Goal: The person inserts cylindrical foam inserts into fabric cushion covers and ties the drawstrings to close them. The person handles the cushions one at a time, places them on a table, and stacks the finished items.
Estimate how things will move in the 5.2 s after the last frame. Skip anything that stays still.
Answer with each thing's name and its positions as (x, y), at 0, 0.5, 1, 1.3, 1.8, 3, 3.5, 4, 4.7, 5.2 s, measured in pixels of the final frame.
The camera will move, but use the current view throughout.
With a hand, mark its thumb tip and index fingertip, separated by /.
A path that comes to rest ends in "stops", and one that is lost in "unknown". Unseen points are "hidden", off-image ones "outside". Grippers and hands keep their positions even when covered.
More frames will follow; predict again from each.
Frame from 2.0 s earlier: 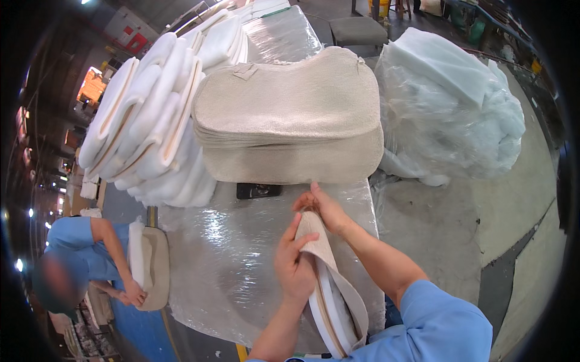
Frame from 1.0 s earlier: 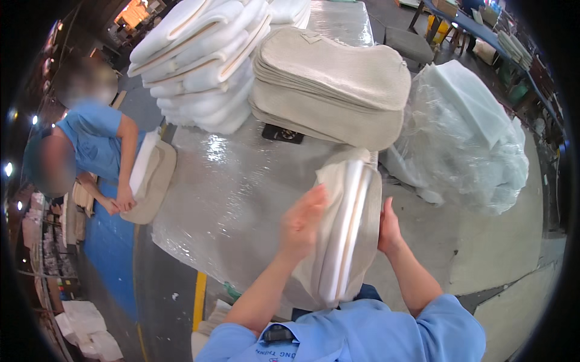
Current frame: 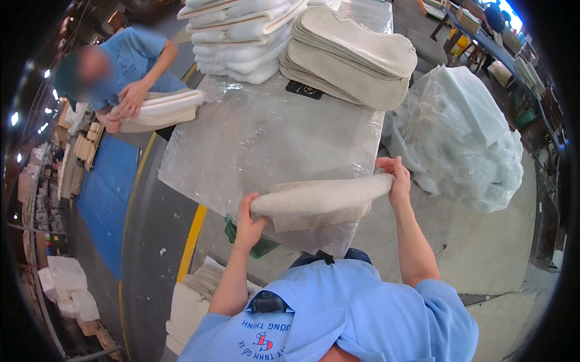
beige fabric cushion cover with foam insert: (322, 199) (324, 229) (322, 227) (326, 235) (325, 243) (321, 231) (321, 237) (320, 233) (323, 232) (323, 238)
left hand: (269, 219)/(257, 198) (266, 234)/(265, 224) (304, 212)/(299, 199) (319, 210)/(312, 204) (319, 199)/(313, 202) (302, 223)/(304, 212) (310, 234)/(309, 220) (290, 237)/(294, 225) (264, 239)/(255, 235) (266, 222)/(260, 230)
right hand: (400, 154)/(384, 160) (388, 202)/(383, 210) (348, 207)/(348, 197) (347, 206)/(348, 200) (337, 196)/(343, 199) (331, 220)/(327, 205) (321, 233)/(317, 221) (344, 235)/(339, 222) (378, 218)/(387, 210) (359, 214)/(376, 212)

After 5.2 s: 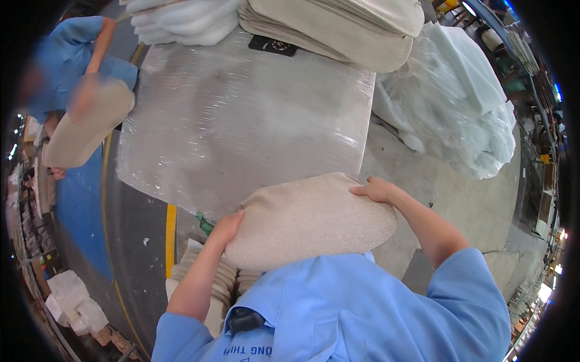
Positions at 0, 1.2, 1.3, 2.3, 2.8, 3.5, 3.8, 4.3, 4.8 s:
beige fabric cushion cover with foam insert: (310, 221) (310, 176) (314, 175) (309, 170) (295, 181) (265, 193) (259, 189) (264, 188) (262, 185)
left hand: (244, 211)/(238, 217) (274, 153)/(284, 133) (275, 142)/(286, 124) (276, 132)/(282, 119) (312, 225)/(281, 201) (257, 247)/(260, 234) (248, 247)/(264, 238) (271, 226)/(268, 200) (264, 226)/(259, 206)
right hand: (350, 192)/(366, 185) (327, 170)/(315, 155) (323, 151)/(312, 136) (308, 122)/(298, 116) (306, 166)/(304, 153) (295, 191)/(294, 182) (274, 189)/(277, 170) (277, 186)/(274, 176) (280, 189)/(277, 179)

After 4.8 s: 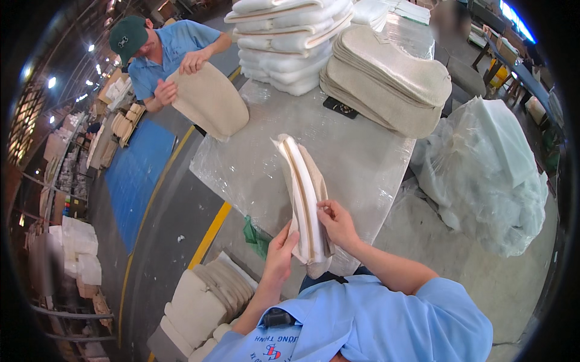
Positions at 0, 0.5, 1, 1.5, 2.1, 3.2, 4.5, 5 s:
beige fabric cushion cover with foam insert: (306, 205) (330, 196) (337, 215) (329, 221) (332, 217) stops
left hand: (297, 233)/(298, 220) (325, 237)/(326, 218) (306, 231)/(300, 227) (333, 243)/(323, 221) (346, 259)/(337, 233) (353, 237)/(348, 237) unknown
right hand: (319, 212)/(319, 206) (350, 183)/(346, 181) (355, 230)/(357, 227) (336, 197)/(337, 173) (346, 236)/(343, 223) (337, 233)/(331, 215) (359, 204)/(346, 193) (355, 204)/(341, 193)

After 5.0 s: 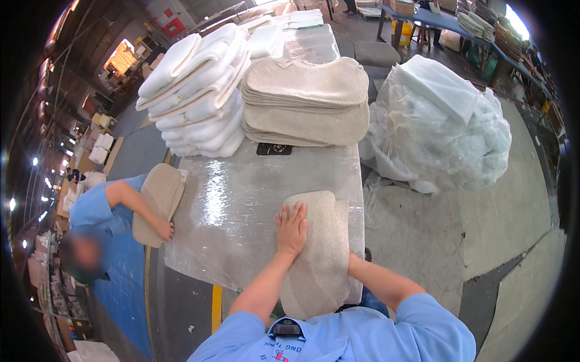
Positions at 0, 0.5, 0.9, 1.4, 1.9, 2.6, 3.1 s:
right hand: (329, 232)/(312, 227) (338, 229)/(322, 224) (335, 228)/(317, 227) (321, 251)/(311, 237) (322, 259)/(312, 241) (330, 266)/(318, 250) (326, 258)/(314, 241)

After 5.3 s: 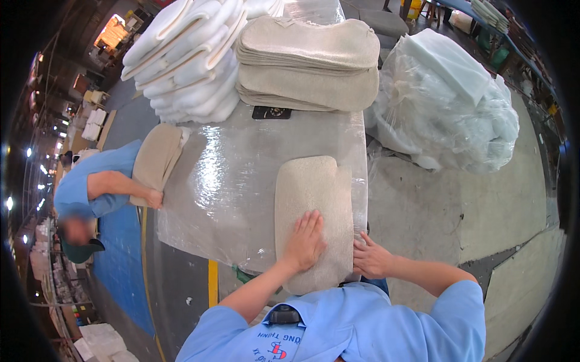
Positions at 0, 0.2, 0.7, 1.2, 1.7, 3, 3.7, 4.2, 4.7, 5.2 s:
left hand: (322, 238)/(318, 214) (310, 229)/(307, 204) (330, 257)/(321, 231) (333, 258)/(327, 252) (344, 260)/(340, 261) (312, 256)/(303, 233) (331, 218)/(319, 193) (336, 262)/(329, 236) (328, 275)/(329, 256) (275, 259)/(280, 257)
right hand: (353, 269)/(342, 256) (384, 257)/(379, 248) (364, 239)/(359, 239) (349, 246)/(345, 244) (330, 256)/(316, 244) (336, 269)/(321, 259) (381, 230)/(373, 224) (308, 228)/(299, 211) (301, 195)/(301, 165) (306, 273)/(297, 243)

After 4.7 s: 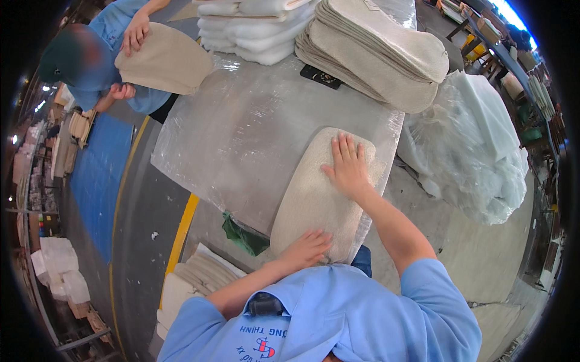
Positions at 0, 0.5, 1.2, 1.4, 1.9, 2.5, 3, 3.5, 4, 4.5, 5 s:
beige fabric cushion cover with foam insert: (323, 195) (327, 198) (328, 202) (328, 200) (317, 199) (320, 204) (346, 168) (392, 184) (357, 186) (344, 184) (318, 173)
left hand: (320, 256)/(327, 237) (271, 222)/(273, 222) (306, 254)/(307, 234) (273, 233)/(262, 224) (229, 206)/(241, 203) (234, 212)/(251, 208) (247, 194)/(253, 169) (343, 212)/(320, 160) (268, 182)/(287, 173) (245, 171)/(263, 166) (216, 142)/(244, 143)
right hand: (323, 168)/(334, 140) (300, 247)/(302, 213) (331, 196)/(338, 168) (313, 229)/(311, 206) (405, 164)/(387, 165) (398, 181)/(384, 180) (410, 173)/(399, 159) (420, 181)/(411, 164) (421, 191)/(413, 175) (411, 192)/(398, 178) (393, 184)/(391, 153)

